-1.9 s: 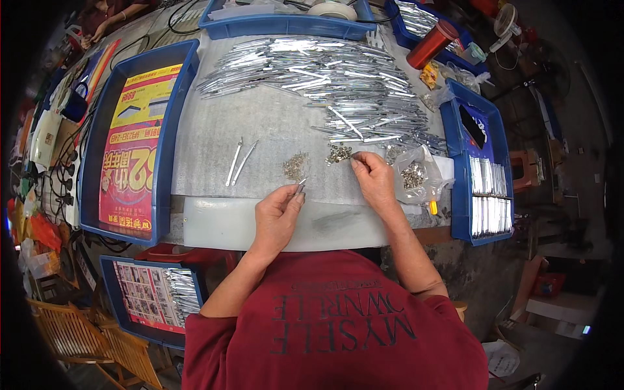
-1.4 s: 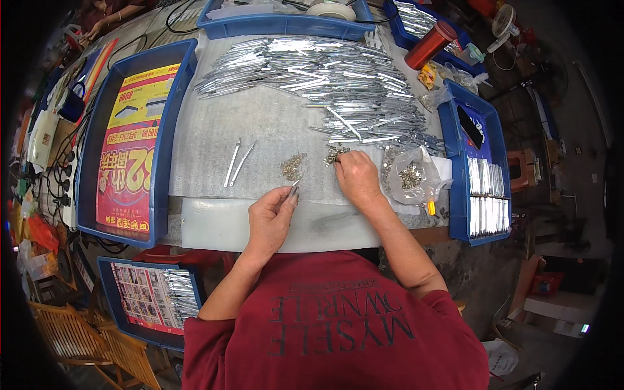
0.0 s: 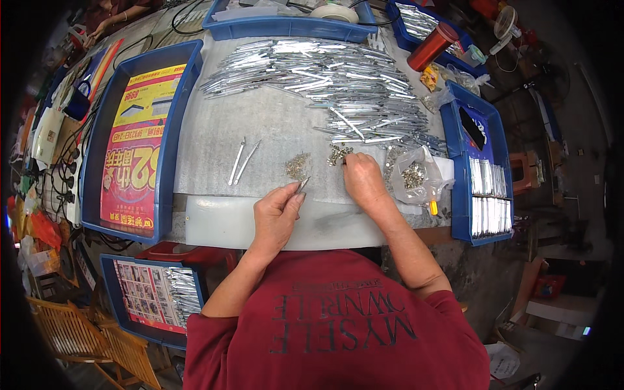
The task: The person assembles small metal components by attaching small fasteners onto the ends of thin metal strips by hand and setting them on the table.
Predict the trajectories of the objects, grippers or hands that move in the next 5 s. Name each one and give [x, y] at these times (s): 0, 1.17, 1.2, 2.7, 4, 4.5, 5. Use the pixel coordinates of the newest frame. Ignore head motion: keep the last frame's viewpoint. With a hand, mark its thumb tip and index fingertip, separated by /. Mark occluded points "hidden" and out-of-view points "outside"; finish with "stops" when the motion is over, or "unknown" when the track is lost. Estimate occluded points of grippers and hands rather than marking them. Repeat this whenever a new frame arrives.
thin silver metal strip: [300, 187] [302, 183] [302, 183] [325, 180] [328, 180] stops
small metal fastener: hidden [343, 164] [342, 164] [332, 171] [337, 170] [334, 173] [334, 175]
left hand: [301, 196]/[300, 185] [301, 194]/[302, 182] [301, 193]/[303, 181] [322, 185]/[326, 172] [323, 191]/[327, 178] [323, 192]/[327, 179] [327, 190]/[331, 177]
right hand: [351, 167]/[350, 165] [348, 167]/[348, 163] [347, 167]/[347, 164] [334, 175]/[328, 178] [344, 165]/[342, 167] [338, 170]/[336, 171] [335, 178]/[338, 180]

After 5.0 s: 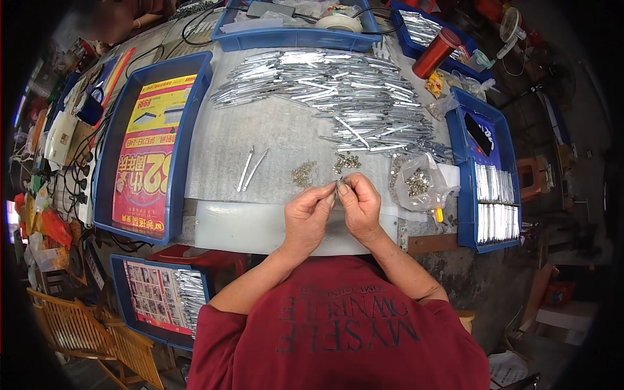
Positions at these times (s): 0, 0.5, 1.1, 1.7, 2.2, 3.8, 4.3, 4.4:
thin silver metal strip: [332, 192] [339, 193] [316, 228] [323, 225] hidden [245, 171] stops
small metal fastener: [338, 182] [346, 183] [323, 227] [329, 223] hidden hidden hidden hidden
left hand: [332, 197]/[335, 184] [338, 199]/[343, 187] [303, 240]/[316, 226] [312, 239]/[328, 224] [282, 176]/[289, 163] [114, 288]/[207, 358] [199, 182]/[233, 232] [209, 182]/[239, 227]
right hand: [340, 185]/[343, 188] [347, 188]/[350, 189] [374, 210]/[373, 211] [380, 206]/[376, 211] [385, 209]/[381, 214] unknown

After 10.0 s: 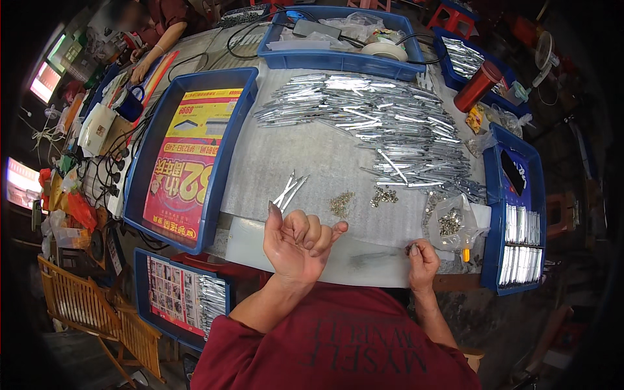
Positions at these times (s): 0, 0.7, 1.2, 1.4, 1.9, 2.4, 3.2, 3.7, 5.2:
right hand: [413, 246]/[410, 248] [413, 246]/[409, 249] [412, 245]/[410, 248] [412, 245]/[409, 248] [411, 245]/[409, 247] [412, 244]/[410, 248] [392, 256]/[378, 255] [401, 254]/[384, 255] [421, 245]/[402, 253]

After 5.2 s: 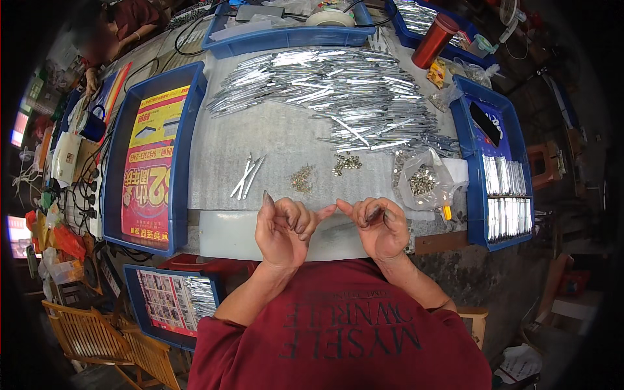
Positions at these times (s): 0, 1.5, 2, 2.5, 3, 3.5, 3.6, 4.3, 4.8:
left hand: [261, 192]/[288, 226] [281, 246]/[304, 254] [312, 270]/[312, 259] [319, 270]/[316, 259] [305, 261]/[313, 256] [287, 248]/[304, 253] [286, 248]/[304, 253] [283, 238]/[305, 251] [293, 239]/[314, 254]
right hand: [391, 208]/[372, 219] [369, 262]/[360, 254] [367, 266]/[364, 257] [367, 270]/[359, 257] [360, 274]/[355, 261] [349, 277]/[351, 265] [347, 277]/[351, 266] [347, 280]/[354, 270] [364, 292]/[375, 283]

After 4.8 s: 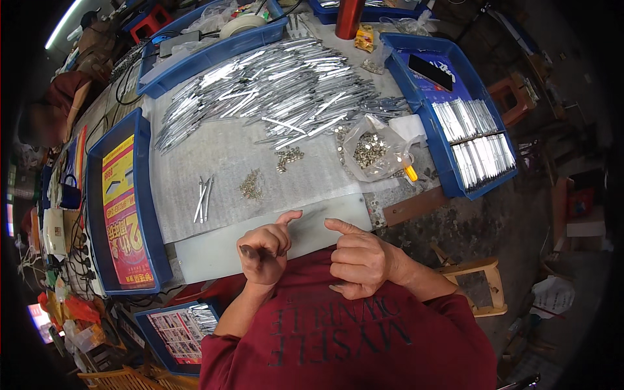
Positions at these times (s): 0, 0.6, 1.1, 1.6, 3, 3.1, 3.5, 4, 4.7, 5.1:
left hand: [238, 248]/[273, 256] [251, 242]/[280, 256] [263, 233]/[288, 250] unknown
right hand: [337, 281]/[345, 269] [449, 243]/[432, 246] [458, 224]/[445, 229] [458, 225]/[445, 229] [459, 219]/[448, 225] stops

